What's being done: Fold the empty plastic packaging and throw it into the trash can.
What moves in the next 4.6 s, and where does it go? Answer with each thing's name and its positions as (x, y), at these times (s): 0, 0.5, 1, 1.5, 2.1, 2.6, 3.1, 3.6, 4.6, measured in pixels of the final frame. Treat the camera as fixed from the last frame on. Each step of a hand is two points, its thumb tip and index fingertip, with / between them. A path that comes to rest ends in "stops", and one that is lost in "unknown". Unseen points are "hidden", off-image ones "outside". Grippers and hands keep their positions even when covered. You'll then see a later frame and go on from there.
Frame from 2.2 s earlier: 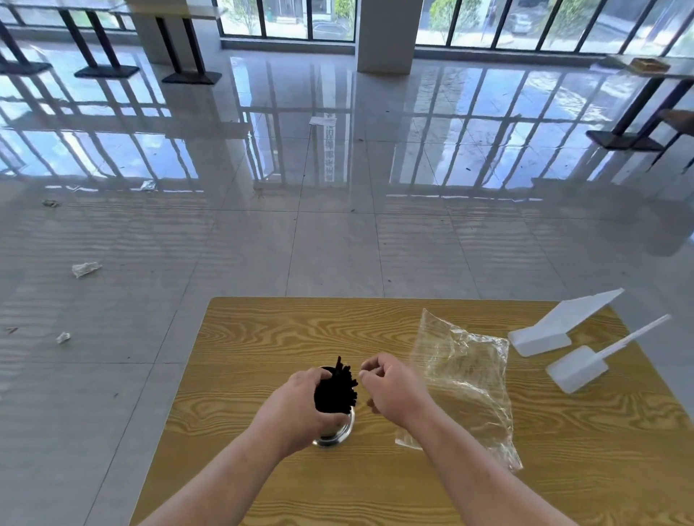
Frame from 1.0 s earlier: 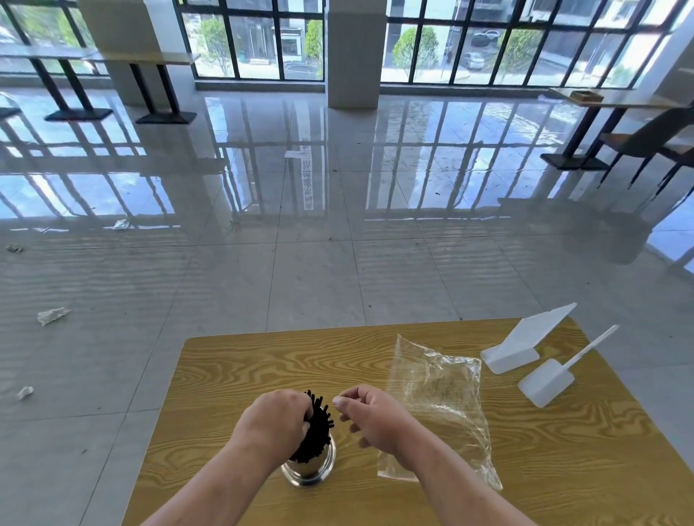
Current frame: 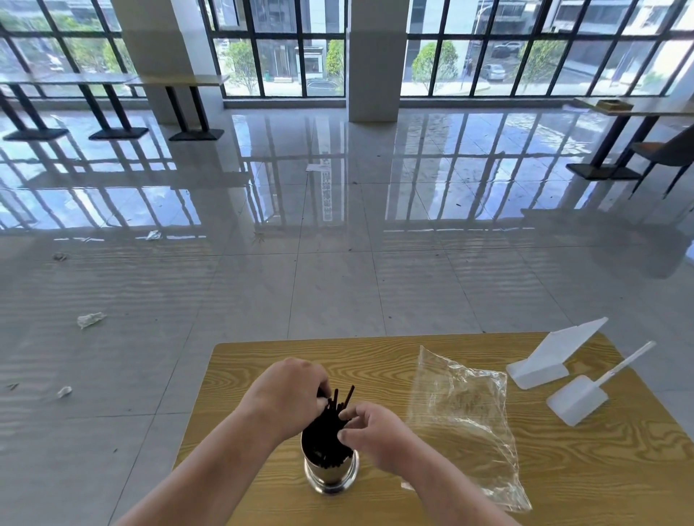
bundle of black straws: (326, 416) (326, 421) (325, 420) (313, 398) (332, 365) (360, 383) (331, 379) (340, 378) (340, 379)
left hand: (324, 390)/(328, 389) (326, 403)/(330, 403) (329, 393)/(333, 394) (306, 368)/(306, 370) (309, 368)/(312, 360) (319, 386)/(309, 383) (341, 346)/(344, 356) (338, 339)/(341, 351) (338, 340)/(342, 350)
right hand: (339, 439)/(338, 423) (336, 433)/(337, 408) (321, 444)/(320, 429) (324, 425)/(334, 399) (339, 341)/(321, 358) (346, 358)/(331, 368) (310, 368)/(291, 378) (317, 364)/(301, 374) (319, 364)/(302, 372)

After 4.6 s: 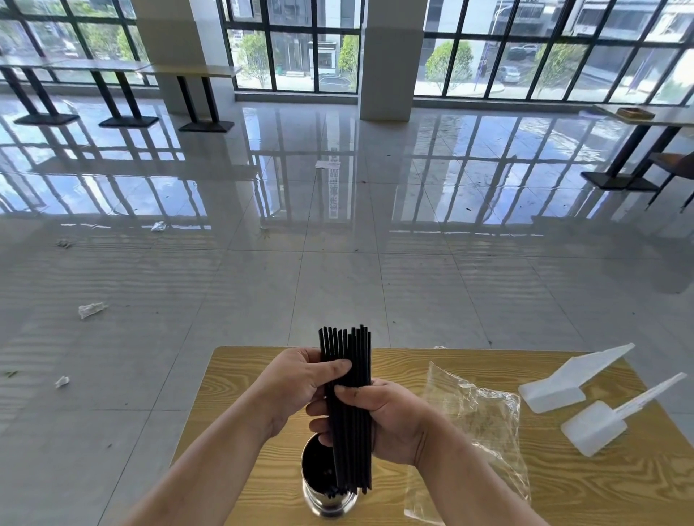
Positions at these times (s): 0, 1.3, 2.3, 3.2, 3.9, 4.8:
bundle of black straws: (349, 408) (364, 416) (371, 385) (348, 407) (351, 419) (382, 392)
left hand: (348, 363)/(352, 374) (321, 299)/(322, 298) (371, 420)/(373, 379) (354, 358)/(351, 372) (348, 324)/(349, 327) (370, 331)/(371, 322)
right hand: (328, 391)/(308, 397) (338, 401)/(337, 405) (357, 357)/(348, 356) (324, 399)/(312, 398) (324, 419)/(313, 417) (361, 374)/(356, 375)

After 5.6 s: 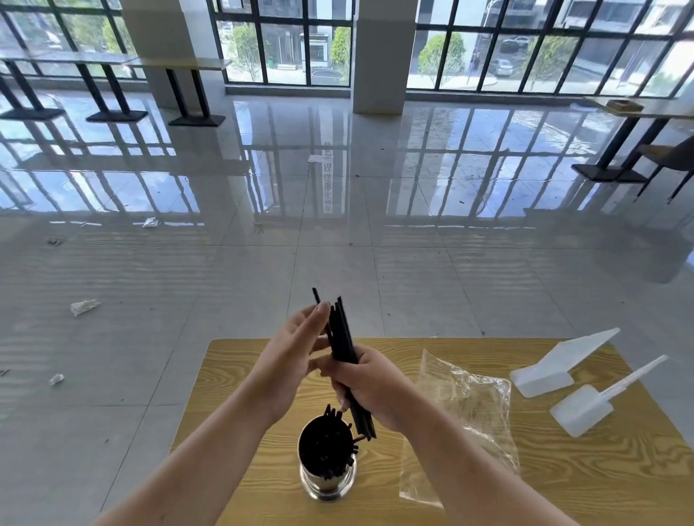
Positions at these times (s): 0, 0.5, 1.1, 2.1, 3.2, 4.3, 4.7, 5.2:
clear plastic bag: (464, 416) (464, 416) (464, 416) (464, 416) (458, 443) (499, 456) (479, 497) (534, 507)
bundle of black straws: (348, 367) (325, 402) (328, 438) hidden hidden hidden hidden hidden
left hand: (334, 310)/(340, 315) (342, 384)/(335, 373) (342, 389)/(333, 381) (432, 399)/(409, 376) (431, 426)/(404, 411) (418, 373)/(436, 387) (433, 444)/(413, 381) (452, 434)/(451, 431)
right hand: (315, 362)/(325, 373) (311, 401)/(305, 403) (318, 399)/(324, 384) (481, 404)/(486, 385) (508, 441)/(518, 434) (577, 455)/(569, 437) (568, 490)/(575, 438) outside/(615, 524)

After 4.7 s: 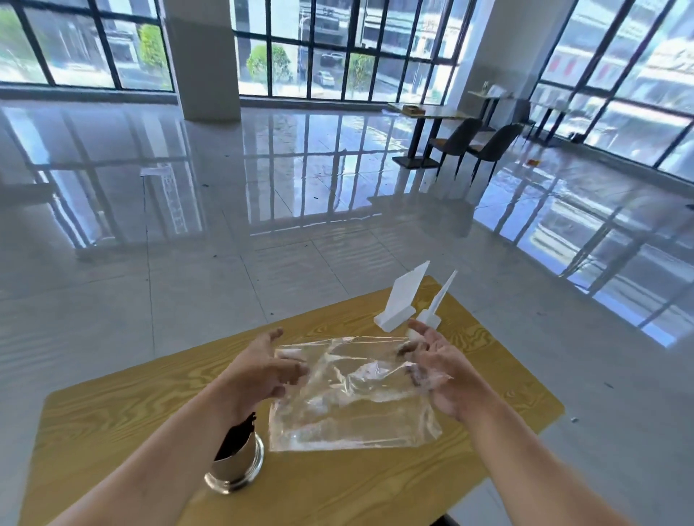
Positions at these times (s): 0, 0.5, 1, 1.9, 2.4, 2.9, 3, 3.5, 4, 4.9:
clear plastic bag: (352, 393) (382, 375) (504, 370) (546, 425) (507, 524) outside outside outside outside outside
left hand: (311, 370)/(288, 333) (323, 355)/(321, 352) (475, 376)/(473, 382) (532, 431)/(531, 452) outside/(466, 462) (475, 502)/(465, 456) (476, 492)/(470, 451) (486, 476)/(479, 437) stops
right hand: (404, 360)/(403, 326) (441, 365)/(429, 364) (518, 387)/(514, 368) (553, 441)/(551, 422) outside/(525, 520) outside outside outside outside outside

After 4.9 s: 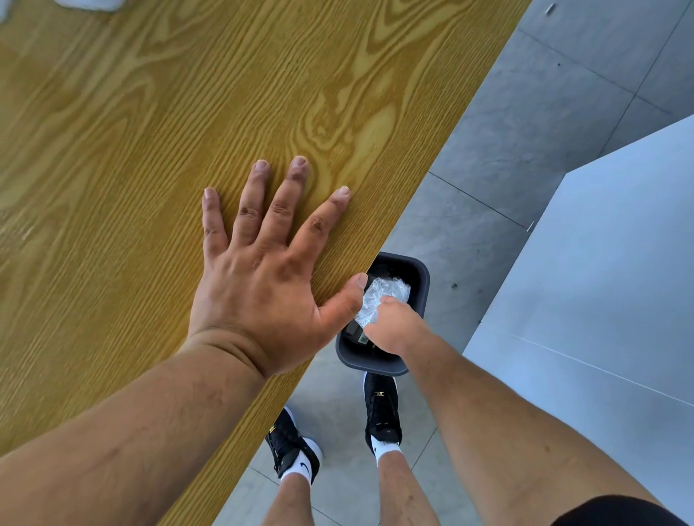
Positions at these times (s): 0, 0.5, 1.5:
right hand: (374, 325)/(382, 319) (374, 331)/(375, 309) (377, 314)/(398, 279)

